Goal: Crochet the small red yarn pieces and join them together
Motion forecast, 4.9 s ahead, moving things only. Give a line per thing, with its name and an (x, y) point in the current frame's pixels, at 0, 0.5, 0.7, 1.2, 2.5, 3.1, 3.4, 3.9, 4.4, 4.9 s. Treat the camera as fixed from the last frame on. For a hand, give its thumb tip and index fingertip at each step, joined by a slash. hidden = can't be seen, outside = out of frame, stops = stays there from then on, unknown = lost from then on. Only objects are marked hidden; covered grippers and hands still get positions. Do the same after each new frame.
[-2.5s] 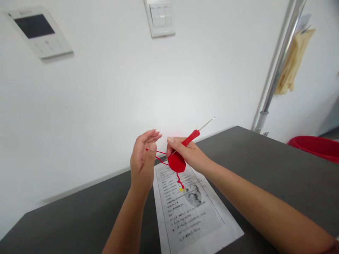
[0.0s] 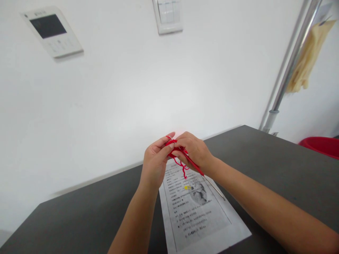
red-handled crochet hook: (194, 164) (197, 169) (196, 167) (195, 161) (194, 160) (194, 165) (190, 166) (201, 150) (193, 166) (195, 168)
small red crocheted circle: (173, 148) (175, 151) (174, 150) (172, 142) (167, 150) (166, 148) (164, 146) (164, 148) (161, 147) (165, 148)
left hand: (176, 143)/(175, 135) (174, 145)/(175, 158) (173, 142)/(178, 147) (175, 141)/(174, 132) (166, 144)/(171, 135) (169, 144)/(170, 136) (166, 142)/(169, 136) (167, 143)/(169, 146) (165, 141)/(166, 133) (168, 145)/(171, 148)
right hand: (169, 152)/(171, 152) (174, 155)/(174, 152) (173, 152)/(175, 151) (176, 143)/(176, 148) (170, 151)/(171, 148) (170, 153)/(172, 151) (169, 153)/(171, 152) (172, 145)/(173, 146) (169, 156)/(171, 155) (171, 153)/(174, 157)

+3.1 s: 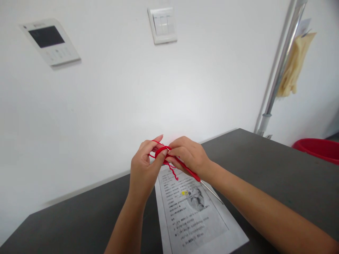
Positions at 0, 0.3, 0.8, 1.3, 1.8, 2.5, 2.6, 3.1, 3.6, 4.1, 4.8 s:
red-handled crochet hook: (190, 171) (186, 171) (196, 156) (188, 171) (190, 174) (194, 160) (191, 163) (190, 164) (187, 176) (184, 177) (181, 177)
small red crocheted circle: (162, 154) (160, 152) (160, 154) (157, 152) (161, 153) (158, 153) (157, 153) (155, 153) (161, 156) stops
left hand: (165, 149)/(166, 141) (162, 148)/(165, 142) (163, 149)/(165, 151) (161, 146)/(162, 139) (164, 151)/(167, 153) (158, 147)/(164, 148) (157, 147)/(162, 149) (155, 148)/(160, 148) (166, 150)/(166, 140) (165, 147)/(164, 140) (166, 147)/(163, 139)
right hand: (166, 159)/(168, 157) (165, 159)/(167, 158) (167, 151)/(169, 151) (165, 162)/(167, 161) (166, 159)/(170, 163) (168, 150)/(166, 156) (166, 154)/(165, 156) (165, 161)/(167, 160) (165, 161)/(169, 165) (163, 162)/(167, 164) (162, 161)/(165, 163)

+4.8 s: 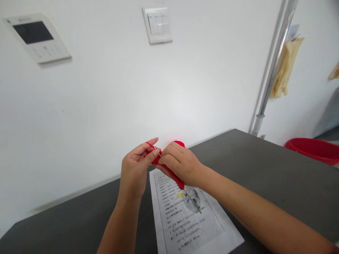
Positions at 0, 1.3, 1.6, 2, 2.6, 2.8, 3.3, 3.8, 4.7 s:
red-handled crochet hook: (176, 179) (178, 176) (181, 174) (178, 176) (191, 172) (184, 176) (184, 175) (189, 167) (187, 170)
small red crocheted circle: (155, 157) (156, 155) (157, 157) (157, 156) (160, 160) (159, 158) (160, 156) (159, 161) (159, 163)
right hand: (156, 164)/(160, 165) (159, 159)/(162, 164) (160, 161)/(162, 164) (160, 160)/(163, 165) (166, 161)/(166, 163) (160, 163)/(163, 165) (163, 163)/(164, 163) (155, 163)/(167, 169) (163, 166)/(166, 165)

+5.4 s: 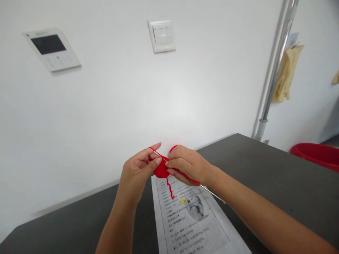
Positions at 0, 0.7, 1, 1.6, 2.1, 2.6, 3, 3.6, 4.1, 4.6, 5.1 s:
red-handled crochet hook: (189, 178) (188, 176) (184, 178) (186, 163) (202, 152) (199, 151) (198, 153) (202, 162) (199, 160) (206, 160) (198, 155)
small red crocheted circle: (162, 168) (161, 166) (162, 163) (155, 162) (161, 171) (166, 191) (154, 175) (159, 169) (154, 168) (150, 184) (147, 184)
left hand: (164, 157)/(161, 143) (163, 155)/(161, 142) (165, 153)/(162, 142) (155, 155)/(158, 155) (163, 159)/(164, 151) (170, 171)/(166, 161) (156, 161)/(161, 152) (158, 159)/(162, 150) (157, 160)/(161, 150) (160, 169)/(158, 161) (154, 170)/(153, 163)
right hand: (169, 169)/(168, 172) (167, 170)/(164, 168) (167, 166)/(165, 166) (165, 159)/(163, 164) (178, 160)/(173, 161) (192, 156)/(185, 161) (175, 158)/(171, 159) (173, 166)/(167, 166) (171, 160)/(167, 164) (180, 172)/(174, 171) (176, 163)/(173, 166)

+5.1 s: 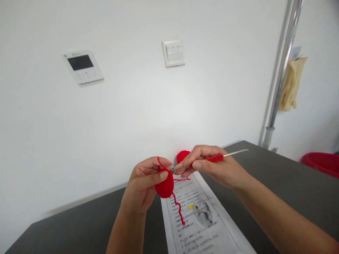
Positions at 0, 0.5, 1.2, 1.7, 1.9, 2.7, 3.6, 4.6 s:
red-handled crochet hook: (211, 159) (209, 156) (204, 159) (213, 163) (213, 162) (195, 160) (205, 164) (220, 181)
small red crocheted circle: (164, 184) (169, 185) (167, 192) (167, 191) (166, 187) (167, 175) (164, 180) (158, 181)
left hand: (171, 172)/(169, 166) (173, 174)/(171, 172) (172, 178)/(167, 180) (172, 180)/(170, 178) (171, 181)/(172, 177) (171, 165)/(173, 159) (170, 168)/(173, 155) (166, 172)/(173, 167)
right hand: (192, 166)/(188, 168) (191, 156)/(189, 164) (193, 157)/(189, 165) (196, 167)/(192, 171) (194, 162)/(192, 171) (189, 155)/(185, 157) (190, 163)/(185, 164) (192, 184)/(183, 190)

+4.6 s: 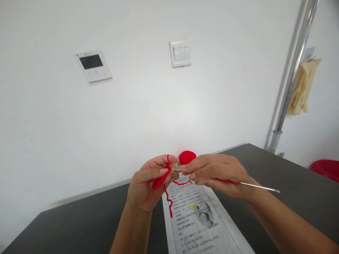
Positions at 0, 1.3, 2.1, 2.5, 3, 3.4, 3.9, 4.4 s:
red-handled crochet hook: (222, 180) (200, 161) (217, 181) (219, 170) (218, 159) (217, 167) (219, 184) (218, 176)
small red crocheted circle: (161, 178) (172, 171) (175, 170) (177, 170) (181, 173) (180, 176) stops
left hand: (169, 169)/(176, 164) (179, 166)/(177, 162) (184, 163)/(184, 153) (183, 161)/(182, 149) (176, 160)/(180, 156) (181, 162)/(179, 151) (180, 161)/(177, 150) (181, 163)/(175, 143)
right hand: (194, 182)/(186, 187) (194, 154)/(191, 154) (193, 170)/(186, 172) (194, 167)/(189, 167) (196, 162)/(196, 160) (191, 170)/(187, 169) (191, 173)/(185, 174) (191, 173)/(185, 175)

